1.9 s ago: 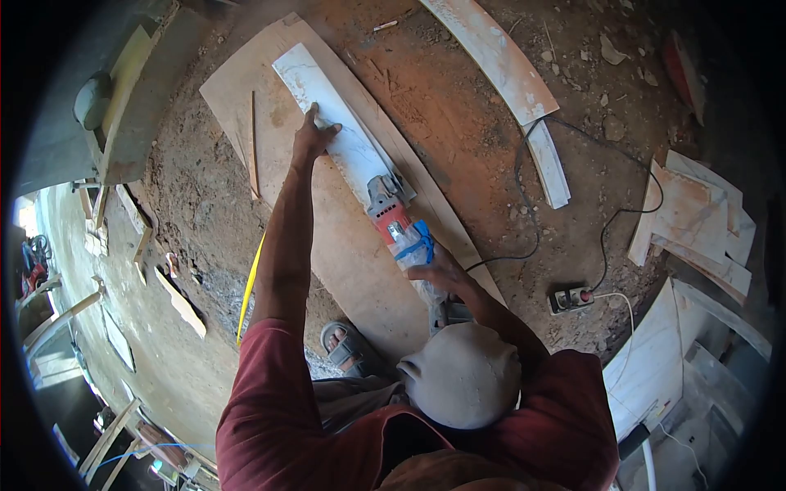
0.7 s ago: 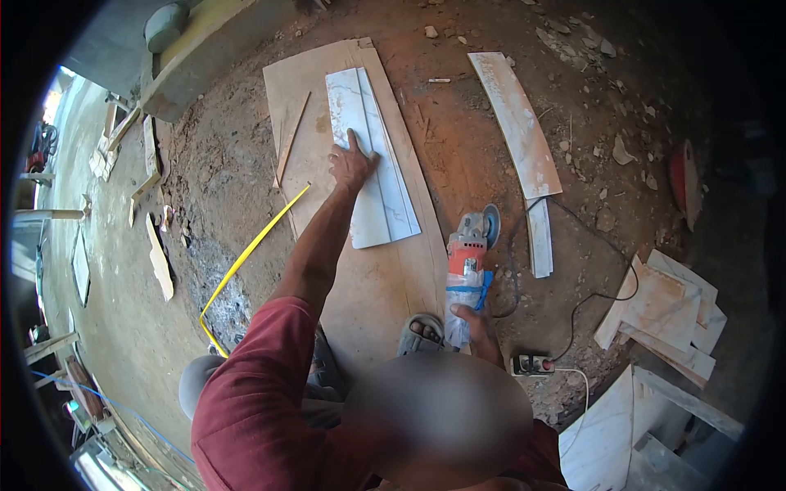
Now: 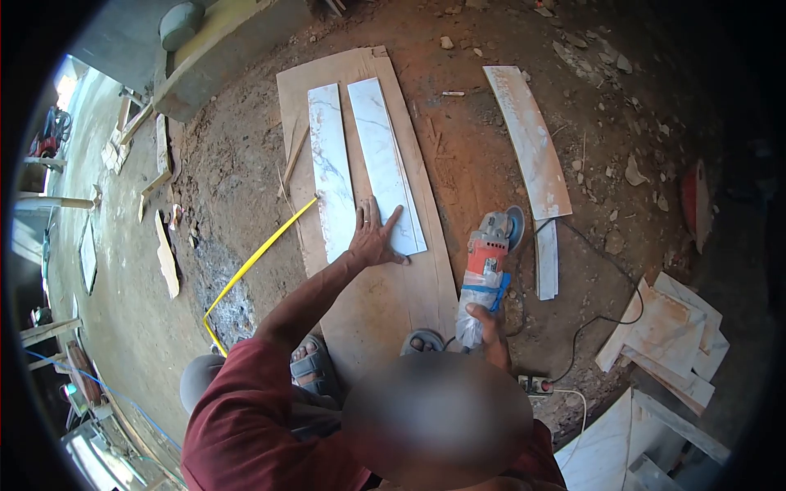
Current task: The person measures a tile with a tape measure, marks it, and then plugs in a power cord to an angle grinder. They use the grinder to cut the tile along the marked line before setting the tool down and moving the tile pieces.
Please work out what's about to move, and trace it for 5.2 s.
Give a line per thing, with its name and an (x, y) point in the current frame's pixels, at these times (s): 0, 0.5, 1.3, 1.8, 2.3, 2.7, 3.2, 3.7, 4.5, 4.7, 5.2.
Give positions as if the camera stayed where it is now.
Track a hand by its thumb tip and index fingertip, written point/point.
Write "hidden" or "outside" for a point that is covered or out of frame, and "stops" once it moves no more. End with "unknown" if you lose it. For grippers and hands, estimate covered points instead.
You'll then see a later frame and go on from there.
red angle grinder with blue tape: (486, 270) (483, 258) (482, 207) (447, 150) (396, 80) (390, 73) (387, 70) (387, 71) (389, 73) stops
white marble tile strip: (386, 164) (398, 147) (407, 136) (406, 134) (408, 133) (410, 132) hidden hidden (407, 131) stops
left hand: (408, 258)/(398, 202) (417, 237)/(411, 183) (427, 220)/(407, 166) (417, 187)/(399, 164) unknown
right hand: (470, 305)/(473, 285) (467, 295)/(470, 275) (468, 242)/(468, 229) (440, 177)/(442, 165) (388, 91)/(392, 87) (382, 82)/(387, 79) (380, 80)/(387, 78) (380, 82)/(390, 78) (382, 83)/(390, 80) stops

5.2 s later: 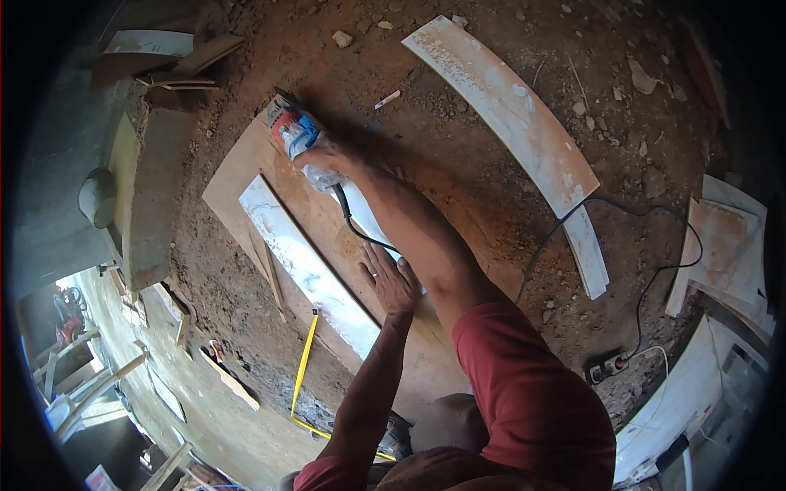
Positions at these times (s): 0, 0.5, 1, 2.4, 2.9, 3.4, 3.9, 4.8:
red angle grinder with blue tape: (297, 136) (300, 140) (303, 144) (313, 154) (313, 157) (319, 160) (324, 166) (332, 177)
right hand: (298, 164)/(309, 142) (300, 167)/(310, 143) (303, 170)/(315, 147) (314, 180)/(321, 159) (318, 185)/(326, 161) (321, 189)/(329, 168) (326, 194)/(337, 170) (335, 200)/(341, 184)

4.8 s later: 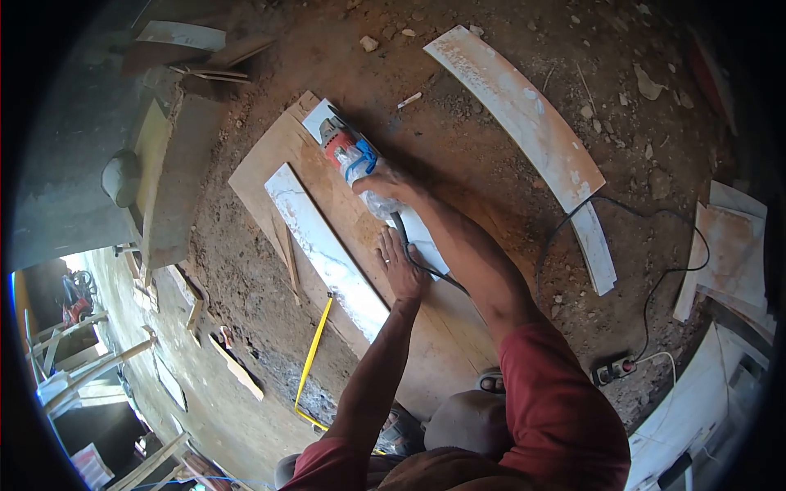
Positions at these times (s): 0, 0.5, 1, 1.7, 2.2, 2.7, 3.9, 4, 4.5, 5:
red angle grinder with blue tape: (356, 164) (358, 166) (360, 168) (363, 171) (360, 170) (360, 169) (368, 180) (368, 181) (374, 185) (374, 187)
right hand: (358, 185)/(364, 173) (359, 189)/(364, 173) (363, 191)/(366, 175) (366, 194)/(370, 178) (361, 193)/(366, 176) (362, 191)/(367, 173) (369, 204)/(374, 187) (370, 206)/(376, 188) (376, 209)/(381, 193) (377, 212)/(383, 193)

